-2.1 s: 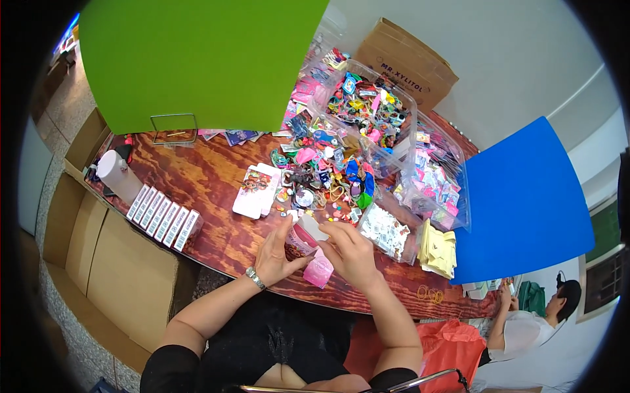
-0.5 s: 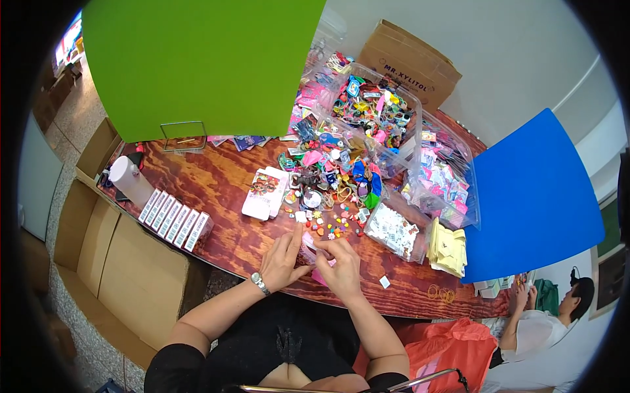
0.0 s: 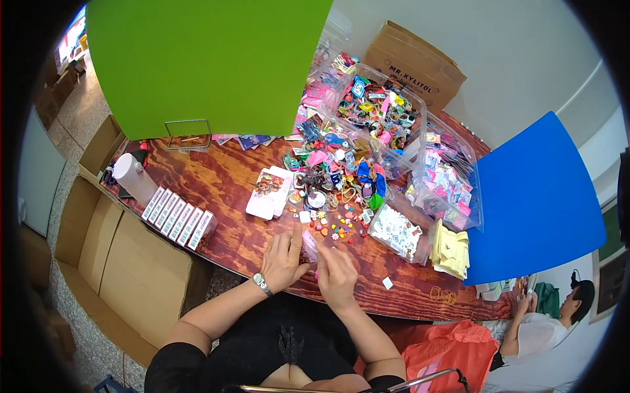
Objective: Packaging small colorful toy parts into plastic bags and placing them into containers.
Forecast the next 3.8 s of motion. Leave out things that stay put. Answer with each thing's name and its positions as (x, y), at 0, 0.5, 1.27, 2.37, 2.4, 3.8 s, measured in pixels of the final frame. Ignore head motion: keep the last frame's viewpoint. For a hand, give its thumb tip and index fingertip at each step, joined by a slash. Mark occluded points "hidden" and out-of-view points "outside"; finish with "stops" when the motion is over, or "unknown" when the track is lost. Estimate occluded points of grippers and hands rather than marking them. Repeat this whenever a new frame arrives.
pink printed small carton: (308, 248) (293, 247) (206, 226) hidden hidden hidden
pink printed small carton: (266, 194) (266, 194) (262, 194) (346, 246) (348, 247) (382, 250)
left hand: (307, 263)/(296, 222) (297, 263)/(280, 220) (214, 237)/(219, 220) (288, 229)/(285, 207) (294, 229)/(290, 212) (375, 277)/(370, 235)
right hand: (319, 255)/(319, 244) (303, 256)/(303, 240) (263, 221)/(261, 204) (322, 280)/(328, 266) (324, 281)/(330, 268) (371, 288)/(377, 278)

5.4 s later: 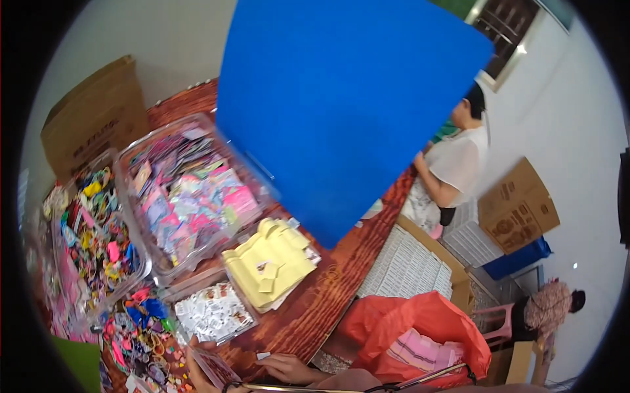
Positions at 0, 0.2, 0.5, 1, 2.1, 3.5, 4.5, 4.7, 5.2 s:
pink printed small carton: (216, 368) (235, 371) (250, 376) hidden (230, 382) outside outside outside outside
left hand: (253, 385)/(202, 338) (273, 388)/(226, 343) outside/(230, 344) unknown
right hand: (268, 370)/(259, 361) (265, 368)/(256, 360) (258, 365)/(251, 358) (257, 362)/(248, 355) (262, 392)/(247, 359) outside outside outside outside

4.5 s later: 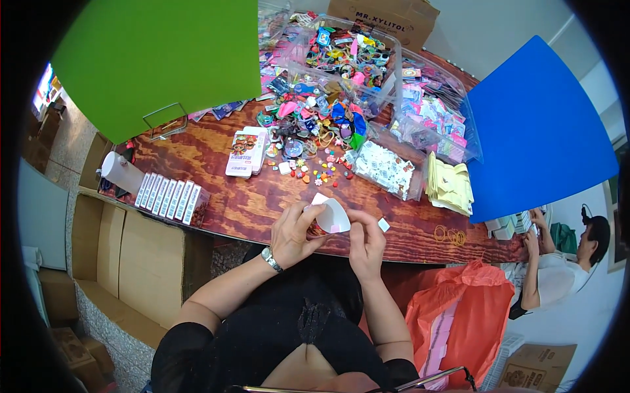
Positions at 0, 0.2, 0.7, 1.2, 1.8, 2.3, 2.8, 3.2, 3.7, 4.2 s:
pink printed small carton: (327, 217) (325, 217) (325, 216) (319, 218) (317, 217) (316, 219) (321, 222) (323, 214) (292, 219) (269, 202)
left hand: (323, 236)/(321, 205) (319, 236)/(323, 205) (319, 234)/(319, 204) (318, 234)/(317, 203) (313, 234)/(308, 191) (309, 233)/(304, 192) (306, 229)/(311, 195) (318, 238)/(296, 185) (306, 243)/(295, 198) (282, 221)/(264, 189)
right hand: (350, 224)/(351, 213) (341, 223)/(341, 213) (340, 218)/(343, 207) (331, 224)/(329, 214) (328, 223)/(327, 214) (327, 231)/(334, 211) (315, 229)/(329, 206) (343, 214)/(342, 201) (309, 222)/(302, 210) (327, 219)/(327, 209)

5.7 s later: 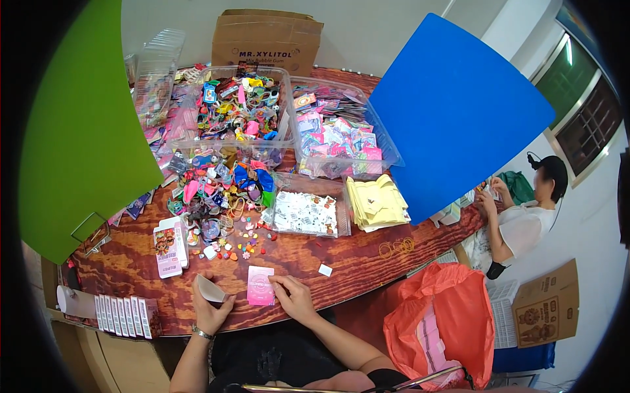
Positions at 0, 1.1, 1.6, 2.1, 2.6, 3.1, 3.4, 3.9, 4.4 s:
right hand: (275, 284)/(272, 277) (275, 286)/(271, 278) (273, 287)/(270, 278) (274, 286)/(271, 278) (274, 286)/(271, 279) (275, 286)/(272, 280) (268, 292)/(264, 280) (255, 294)/(248, 281) (236, 225)/(228, 214)

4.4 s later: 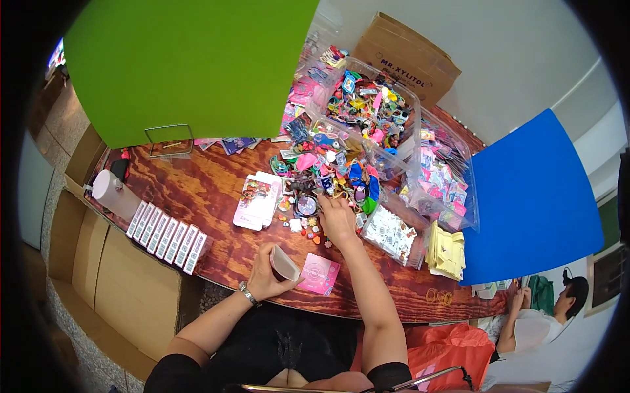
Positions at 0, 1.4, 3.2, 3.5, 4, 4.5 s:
pink printed small carton: (283, 264) (278, 258) (282, 257) (283, 257) (283, 248) (291, 253)
round translucent purple toy: (306, 205) (306, 205) (306, 205) (304, 207) (324, 208) (294, 243)
left hand: (300, 281)/(277, 245) (295, 272)/(269, 241) (290, 273)/(270, 242) (290, 274)/(272, 243) (291, 267)/(270, 236) (305, 266)/(283, 237)
right hand: (324, 211)/(322, 198) (317, 271)/(326, 253) (322, 209)/(327, 204) (307, 209)/(314, 200) (322, 202)/(329, 198) (298, 244)/(301, 232)

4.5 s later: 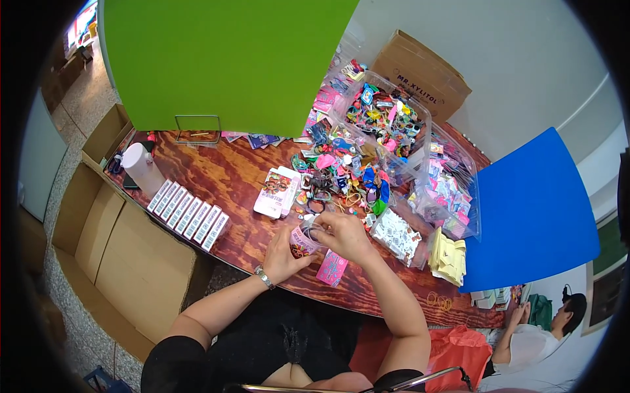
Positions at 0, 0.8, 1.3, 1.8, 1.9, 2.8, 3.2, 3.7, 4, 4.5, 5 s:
pink printed small carton: (304, 243) (300, 236) (284, 227) (336, 244) (343, 251) (349, 263) (352, 266) (352, 268) (378, 283) (372, 261) (362, 259)
left hand: (317, 257)/(298, 227) (308, 256)/(294, 222) (296, 246)/(286, 219) (337, 263)/(337, 229) (341, 269)/(344, 234) (344, 282)/(352, 246) (345, 284)/(353, 247) (345, 287)/(354, 251) (364, 286)/(380, 261) (360, 255)/(373, 242) (345, 269)/(355, 240)
right hand: (313, 233)/(316, 223) (332, 251)/(334, 237) (322, 266)/(328, 253) (426, 366)/(436, 362) outside outside outside outside (422, 334)/(424, 322) (319, 313)/(319, 288) (318, 321)/(327, 296)

